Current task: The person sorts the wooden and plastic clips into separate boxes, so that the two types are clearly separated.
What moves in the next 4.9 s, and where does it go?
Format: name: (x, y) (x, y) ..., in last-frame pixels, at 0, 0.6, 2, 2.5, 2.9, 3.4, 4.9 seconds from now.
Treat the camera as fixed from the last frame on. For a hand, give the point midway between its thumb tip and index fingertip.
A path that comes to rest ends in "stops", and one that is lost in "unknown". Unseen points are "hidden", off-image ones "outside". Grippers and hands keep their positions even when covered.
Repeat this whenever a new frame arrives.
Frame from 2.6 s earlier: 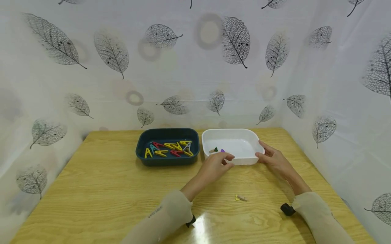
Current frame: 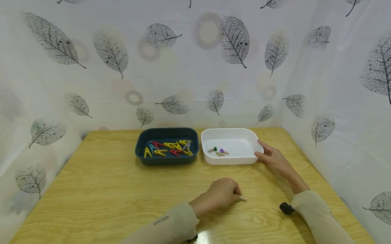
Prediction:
small wooden clip with yellow decoration: (241, 198) (241, 191) (226, 141) (221, 136) (219, 134) (216, 133) (209, 145)
left hand: (241, 200) (240, 193) (225, 142) (222, 136) (219, 134) (215, 133) (206, 136)

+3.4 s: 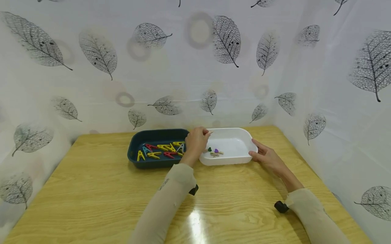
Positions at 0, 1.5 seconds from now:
small wooden clip with yellow decoration: (210, 134) (203, 146)
left hand: (209, 133) (200, 137)

